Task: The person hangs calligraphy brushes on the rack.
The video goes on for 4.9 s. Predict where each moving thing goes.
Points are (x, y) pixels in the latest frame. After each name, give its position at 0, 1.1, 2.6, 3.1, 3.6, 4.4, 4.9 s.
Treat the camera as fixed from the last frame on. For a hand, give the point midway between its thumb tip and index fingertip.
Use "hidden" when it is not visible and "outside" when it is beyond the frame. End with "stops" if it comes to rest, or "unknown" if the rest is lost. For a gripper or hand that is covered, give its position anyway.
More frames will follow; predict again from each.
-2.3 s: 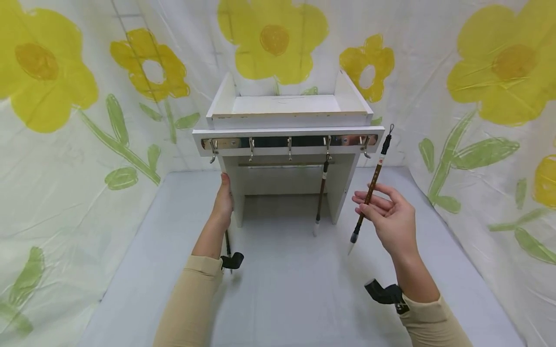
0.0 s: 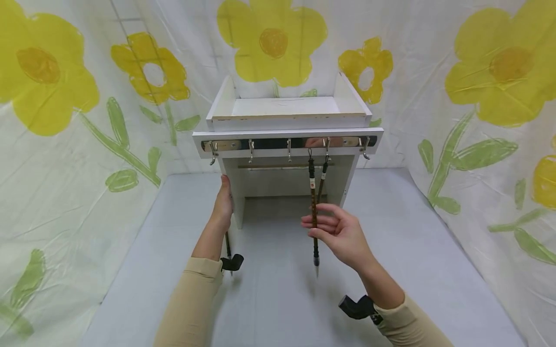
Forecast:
brown calligraphy brush with black ends: (314, 213) (304, 221) (301, 218) (301, 219) (301, 217) (294, 207) (291, 202)
right hand: (306, 221) (296, 225) (289, 223) (289, 223) (289, 219) (283, 212) (281, 209)

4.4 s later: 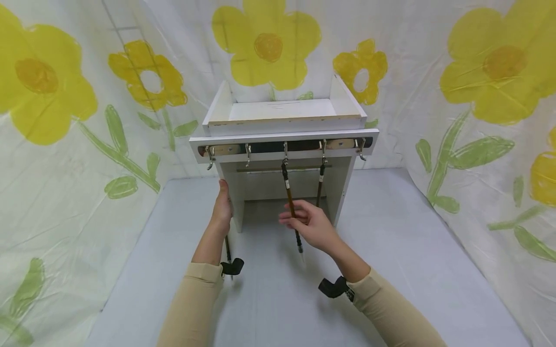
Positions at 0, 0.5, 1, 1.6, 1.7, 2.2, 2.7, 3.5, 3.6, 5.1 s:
brown calligraphy brush with black ends: (292, 209) (290, 204) (288, 201) stops
left hand: (220, 177) (220, 176) (220, 177) (220, 177) (220, 177) (219, 177) (220, 177) (220, 178) (220, 178) (212, 214)
right hand: (281, 214) (279, 212) (284, 206) (293, 197) (296, 195) (329, 183) (355, 173) (344, 175) stops

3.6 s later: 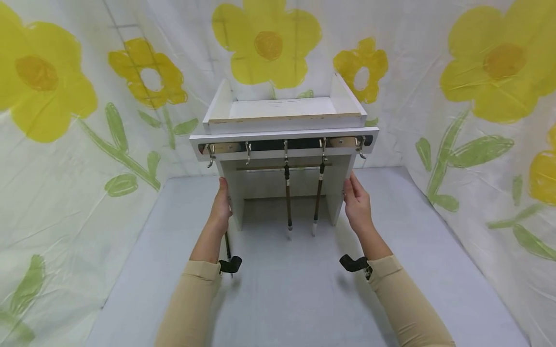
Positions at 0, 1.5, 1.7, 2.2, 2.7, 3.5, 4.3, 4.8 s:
brown calligraphy brush with black ends: (227, 240) (227, 240) (227, 240) (229, 238) (223, 239) (218, 232) (214, 220) (210, 212)
left hand: (220, 176) (212, 213) (217, 219) (224, 230) (219, 231) (215, 222) (211, 209) (211, 202)

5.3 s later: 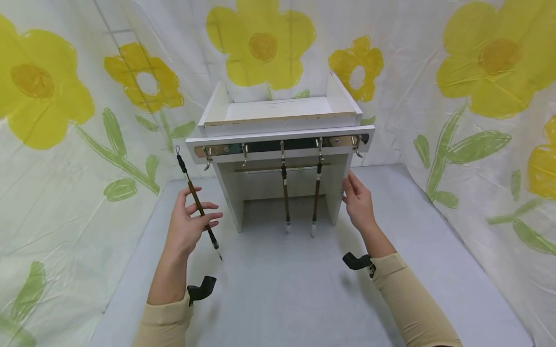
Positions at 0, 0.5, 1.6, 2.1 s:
brown calligraphy brush with black ends: (200, 207) (202, 202) (243, 216) (249, 222)
left hand: (205, 199) (205, 198) (246, 215) (252, 221)

